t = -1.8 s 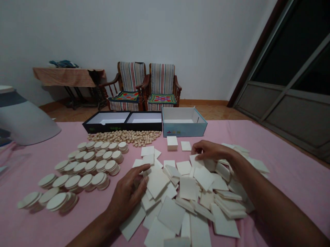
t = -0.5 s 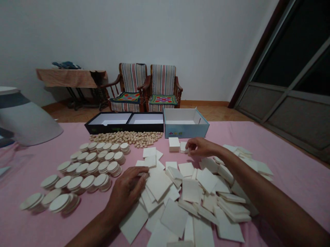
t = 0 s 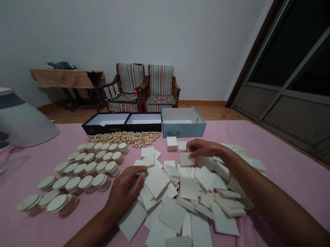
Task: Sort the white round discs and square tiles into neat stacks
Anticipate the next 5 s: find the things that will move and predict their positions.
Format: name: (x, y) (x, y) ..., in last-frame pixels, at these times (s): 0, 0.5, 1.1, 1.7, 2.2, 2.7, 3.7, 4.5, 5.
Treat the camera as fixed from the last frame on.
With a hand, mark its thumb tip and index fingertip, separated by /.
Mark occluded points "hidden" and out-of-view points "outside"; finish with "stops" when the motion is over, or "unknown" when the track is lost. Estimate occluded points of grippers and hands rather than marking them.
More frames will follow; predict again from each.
white square tile: (187, 159) (184, 146) (182, 141) (181, 143) (182, 143) (182, 143) hidden hidden hidden
white square tile: hidden hidden hidden hidden (201, 163) (197, 156) (181, 143) stops
right hand: (189, 157)/(191, 155) (184, 137)/(180, 136) (185, 149)/(182, 137) (184, 153)/(178, 139) (200, 169)/(201, 161) (199, 165)/(192, 152) (185, 151)/(178, 138) (184, 152)/(178, 139) (210, 167)/(199, 157)

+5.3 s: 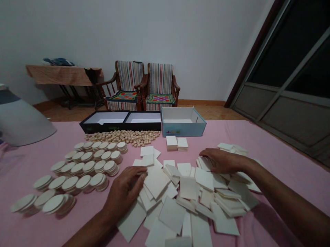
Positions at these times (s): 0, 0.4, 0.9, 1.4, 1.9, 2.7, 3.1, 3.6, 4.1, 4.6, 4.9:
white square tile: (205, 163) (197, 153) (192, 154) (195, 155) (193, 157) (201, 154) (198, 153) (182, 139) stops
right hand: (213, 169)/(200, 158) (203, 161)/(197, 152) (201, 152)/(197, 150) (198, 148)/(194, 143) (193, 166)/(193, 154) (194, 145)/(195, 141) (197, 156)/(202, 151) (183, 145)/(180, 135) (183, 149)/(177, 134) (198, 164)/(197, 159) (208, 185)/(199, 170)

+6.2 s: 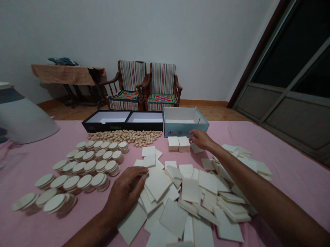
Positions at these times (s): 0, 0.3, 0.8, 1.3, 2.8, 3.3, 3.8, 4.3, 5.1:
white square tile: hidden (147, 166) (183, 140) stops
white square tile: hidden hidden hidden hidden (207, 162) (201, 144) (194, 145) (194, 145) hidden
white square tile: hidden hidden hidden hidden hidden hidden hidden (220, 157) (191, 145)
left hand: (145, 178)/(148, 174) (150, 167)/(154, 161) (183, 147)/(183, 131) (182, 149)/(184, 134) (168, 156)/(173, 155) (180, 160)/(180, 165) (180, 160)/(180, 163) (172, 158)/(178, 154) (150, 170)/(154, 168)
right hand: (192, 138)/(188, 135) (193, 143)/(189, 136) (193, 144)/(187, 136) (194, 144)/(188, 135) (208, 167)/(203, 158) (200, 148)/(201, 142) (199, 142)/(200, 143) (227, 165)/(216, 154) (192, 153)/(187, 138)

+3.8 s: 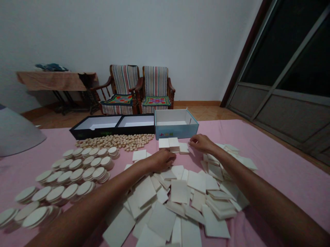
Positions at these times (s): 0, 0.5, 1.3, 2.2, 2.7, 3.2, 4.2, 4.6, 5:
white square tile: hidden (211, 157) (183, 146) (184, 146) hidden hidden hidden hidden hidden
white square tile: hidden hidden hidden (208, 156) (187, 147) (184, 145) (184, 145) hidden hidden
white square tile: hidden hidden hidden hidden hidden (204, 163) (196, 154) (186, 144) (184, 145)
left hand: (171, 162)/(171, 165) (161, 160)/(168, 156) (138, 175)/(143, 172) (139, 177)/(144, 174) stops
right hand: (190, 143)/(191, 144) (216, 164)/(207, 154) (183, 155)/(179, 140) (214, 161)/(206, 155) (186, 146)/(192, 144) (200, 155)/(200, 155) (202, 163)/(193, 151) (187, 150)/(185, 140) (204, 156)/(197, 152)

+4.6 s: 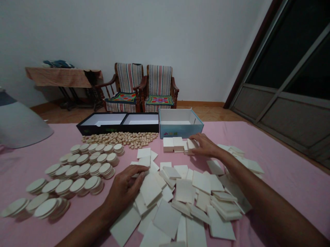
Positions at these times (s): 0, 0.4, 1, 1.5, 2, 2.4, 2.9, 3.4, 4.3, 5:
white square tile: (214, 167) (214, 167) (214, 166) (189, 142) (187, 144) (187, 144) (191, 158) (192, 159) (196, 149) (187, 142)
right hand: (192, 150)/(189, 140) (209, 157)/(201, 153) (219, 175)/(206, 162) (193, 147)/(187, 139) (191, 155)/(182, 137) (190, 153)/(182, 138) (200, 156)/(195, 149) (200, 165)/(193, 160) (200, 156)/(200, 150) (199, 149)/(199, 150)

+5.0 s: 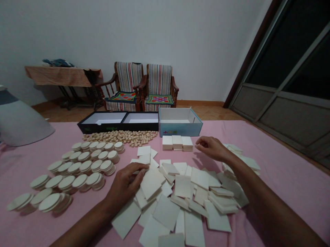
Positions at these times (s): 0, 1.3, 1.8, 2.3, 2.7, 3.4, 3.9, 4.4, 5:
white square tile: hidden hidden (219, 145) (201, 142) (197, 145) (197, 145) hidden hidden hidden
white square tile: hidden hidden hidden hidden (220, 148) (205, 140) (196, 143) stops
left hand: (145, 171)/(149, 170) (152, 173)/(153, 169) (148, 173)/(148, 169) (147, 173)/(148, 168) (147, 173)/(148, 169) (149, 171)/(149, 167) (161, 165)/(159, 163) (162, 166)/(160, 163) (155, 163)/(154, 161)
right hand: (197, 147)/(197, 148) (204, 142)/(202, 140) (217, 148)/(218, 143) (198, 144)/(203, 141) (219, 139)/(218, 138) (206, 143)/(208, 137) (200, 151)/(196, 138) (196, 151)/(190, 138) (242, 151)/(226, 142)

